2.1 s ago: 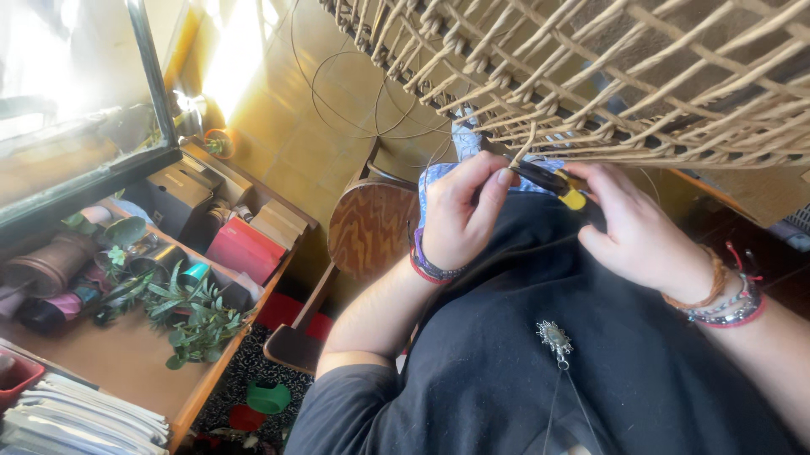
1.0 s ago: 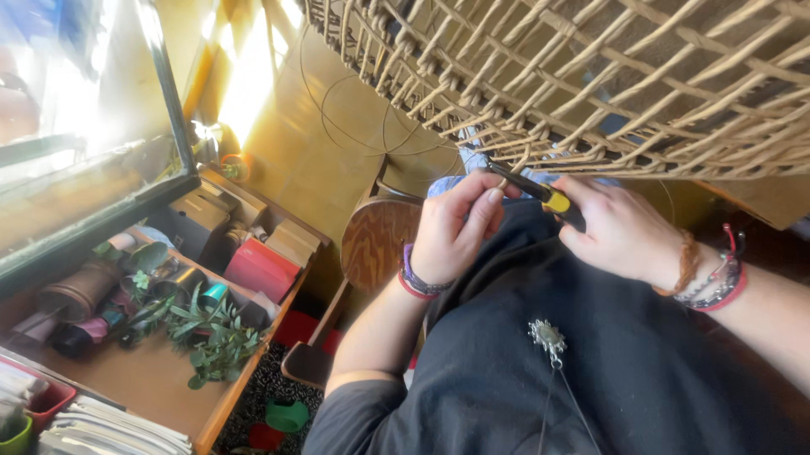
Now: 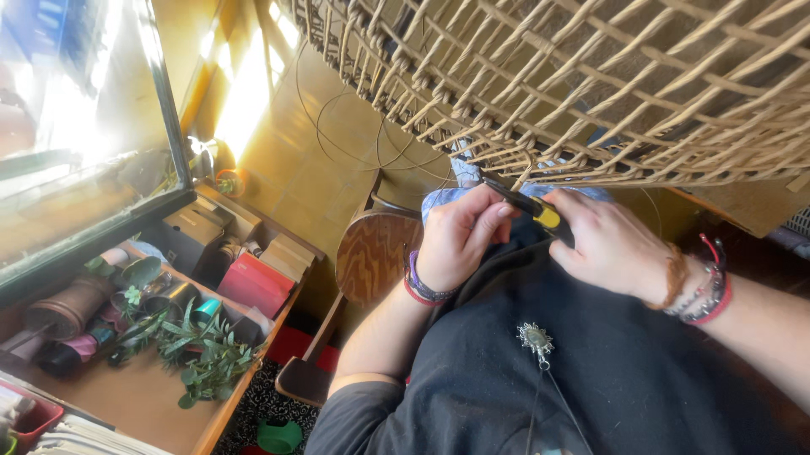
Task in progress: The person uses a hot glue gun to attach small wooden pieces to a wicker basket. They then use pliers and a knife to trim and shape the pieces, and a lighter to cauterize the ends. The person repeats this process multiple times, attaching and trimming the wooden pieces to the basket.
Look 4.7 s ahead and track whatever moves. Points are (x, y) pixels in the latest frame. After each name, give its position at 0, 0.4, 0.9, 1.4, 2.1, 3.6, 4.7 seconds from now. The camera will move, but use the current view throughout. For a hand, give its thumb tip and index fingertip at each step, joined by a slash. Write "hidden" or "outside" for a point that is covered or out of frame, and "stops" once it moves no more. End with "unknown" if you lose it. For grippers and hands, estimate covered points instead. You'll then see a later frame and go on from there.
yellow and black needle-nose pliers: (540, 212) (598, 224) (757, 234) hidden hidden hidden hidden
dark gray stapler: hidden hidden outside outside outside (657, 250) (579, 220)
loose wicker strand: (518, 183) hidden hidden hidden hidden (511, 176) (512, 199)
left hand: (506, 204)/(510, 221) (541, 203)/(535, 165) outside (755, 124)/(796, 74) outside (525, 182)/(506, 175) (505, 222)/(515, 232)
right hand: (557, 241)/(546, 203) (615, 252)/(606, 208) (730, 250)/(739, 234) outside outside (583, 278)/(570, 245) (561, 242)/(564, 205)

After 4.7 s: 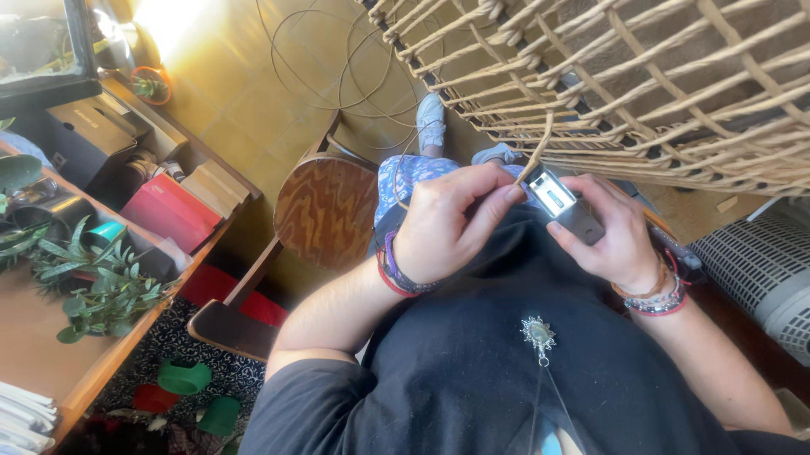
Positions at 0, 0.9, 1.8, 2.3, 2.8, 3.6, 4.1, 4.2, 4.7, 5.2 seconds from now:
yellow and black needle-nose pliers: hidden hidden hidden hidden hidden (700, 148) (679, 151) (687, 156) outside outside
dark gray stapler: (561, 203) (546, 207) (553, 211) (580, 266) (650, 281) (743, 251) (745, 273) (749, 274) (787, 280) (779, 306)
loose wicker strand: (532, 162) (520, 151) (520, 155) (549, 128) hidden hidden hidden hidden hidden hidden
left hand: (515, 189)/(520, 202) (502, 176)/(501, 192) (505, 167)/(514, 188) (557, 265)/(568, 203) (714, 320)/(734, 284) outside (794, 294)/outside (802, 297)/outside outside outside
right hand: (544, 223)/(555, 185) (519, 216)/(538, 185) (540, 234)/(549, 184) (537, 258)/(545, 210) (646, 299)/(641, 238) (687, 153)/(730, 144) (689, 160)/(702, 140) (683, 163)/(713, 142) outside outside

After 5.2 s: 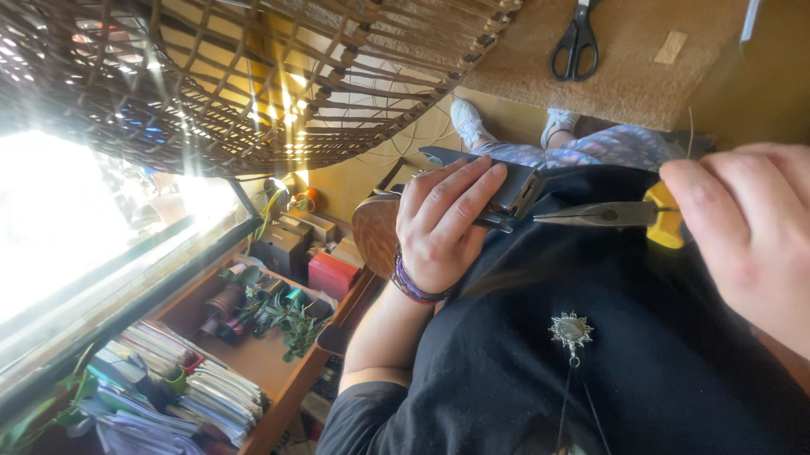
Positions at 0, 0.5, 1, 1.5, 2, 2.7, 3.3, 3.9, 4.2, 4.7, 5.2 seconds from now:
yellow and black needle-nose pliers: (652, 215) (643, 193) (638, 236) (636, 83) (645, 64) (573, 50) (573, 50) (573, 50) (573, 50) hidden hidden
dark gray stapler: (500, 190) (513, 184) (508, 173) (528, 77) (520, 61) (520, 61) (520, 61) hidden hidden hidden hidden
slim black tweezers: outside outside outside outside outside (495, 105) (327, 209) (267, 218) (256, 211) (256, 208) (244, 200)
loose wicker strand: hidden hidden hidden hidden hidden hidden hidden (230, 196) (228, 196) (223, 198) (214, 192)
left hand: (465, 198)/(499, 172) (490, 192)/(520, 162) (483, 174)/(516, 149) (533, 86)/(512, 46) outside (488, 106)/(481, 103) (216, 213)/(204, 207) (219, 215)/(222, 199) (219, 212)/(219, 199) (217, 212)/(214, 198) (208, 206)/(202, 198)
right hand: (691, 170)/(676, 167) (703, 141)/(690, 158) (689, 230)/(626, 224) (639, 118)/(634, 110) (618, 98)/(619, 90) (574, 76)/(581, 36) (312, 212)/(325, 222) (258, 220)/(249, 209) (248, 212)/(238, 204) (251, 210)/(238, 203) (240, 209)/(231, 200)

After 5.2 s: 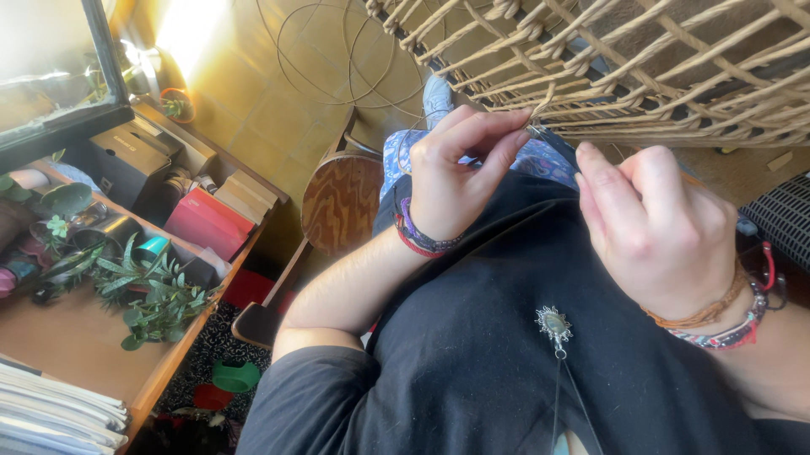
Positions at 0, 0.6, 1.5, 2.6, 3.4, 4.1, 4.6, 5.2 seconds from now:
slim black tweezers: (566, 150) (554, 149) (549, 152) (545, 143) (567, 161) (566, 157) (577, 165) (550, 148)
left hand: (524, 135)/(527, 117) (516, 137)/(520, 126) (512, 141)/(518, 128) (511, 143)/(517, 130) (521, 153)/(519, 125) (512, 140)/(517, 125) (515, 142)/(521, 126) (515, 144)/(521, 131)
right hand: (596, 169)/(585, 148) (591, 168)/(576, 150) (576, 180)/(570, 154) (581, 158)/(574, 149) (595, 173)/(586, 152) (586, 177)/(583, 157) (586, 176)/(592, 160) (591, 166)/(578, 151)

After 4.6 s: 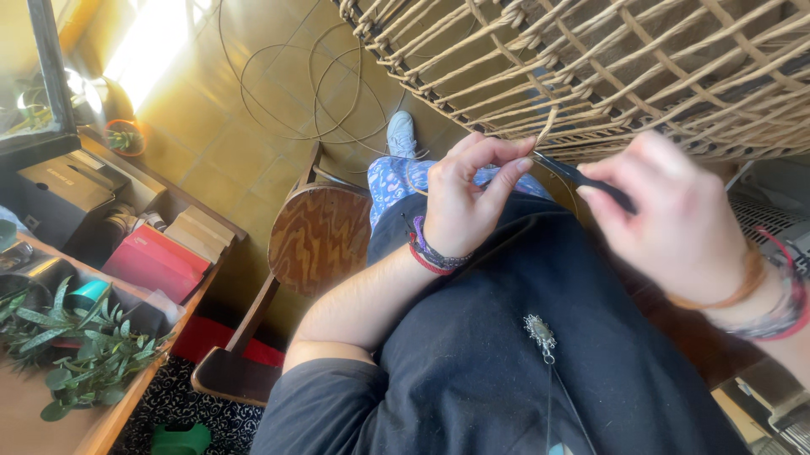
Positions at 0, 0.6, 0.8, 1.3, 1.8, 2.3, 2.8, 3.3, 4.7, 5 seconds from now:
slim black tweezers: (580, 178) (558, 163) (578, 176) (579, 176) (582, 174) (582, 175) (581, 174) (576, 171) (578, 183) (578, 184)
loose wicker strand: (542, 136) (539, 137) (541, 137) (540, 136) (540, 132) (540, 133) (540, 133) (540, 135) (541, 160) (542, 160)
left hand: (527, 159)/(531, 145) (526, 160)/(531, 150) (529, 159)/(531, 149) (528, 159)/(532, 151) (529, 157)/(533, 149) (530, 156)/(532, 146) (530, 156)/(531, 143) (536, 155)/(531, 143) (529, 189)/(536, 161) (532, 190)/(537, 162)
right hand: (586, 188)/(590, 174) (594, 177)/(581, 166) (587, 189)/(588, 173) (586, 187)/(588, 172) (586, 184)/(588, 171) (589, 183)/(586, 170) (587, 184)/(588, 169) (590, 181)/(588, 162) (611, 199)/(602, 182) (611, 199)/(601, 183)

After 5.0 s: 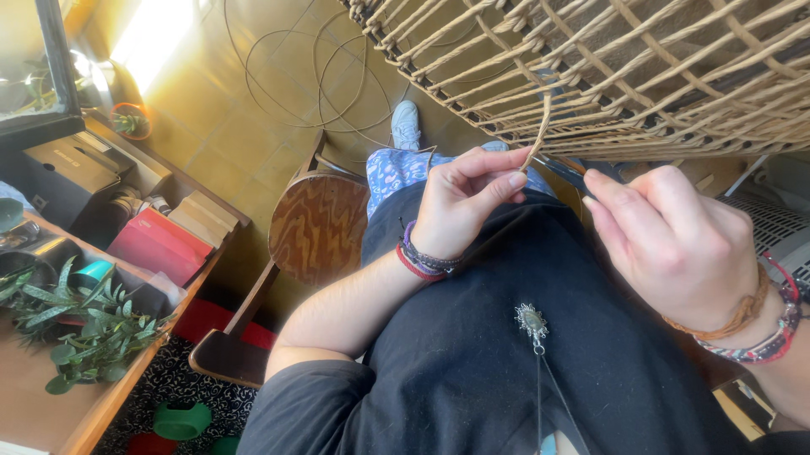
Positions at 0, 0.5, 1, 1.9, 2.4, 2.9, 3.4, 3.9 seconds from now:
slim black tweezers: (568, 176) (565, 169) (557, 164) (582, 180) (561, 170) (565, 167) (702, 237) (704, 223)
left hand: (521, 181)/(527, 152) (521, 172)/(529, 154) (515, 169)/(527, 150) (512, 168)/(526, 152) (511, 169)/(526, 153) (532, 159)/(526, 157) (563, 153)/(563, 151) (720, 190)/(748, 172)
right hand: (601, 192)/(592, 175) (614, 183)/(593, 172) (596, 181)/(582, 169) (581, 190)/(586, 173) (589, 188)/(576, 169) (595, 182)/(584, 171) (688, 232)/(690, 214) (706, 233)/(716, 214)

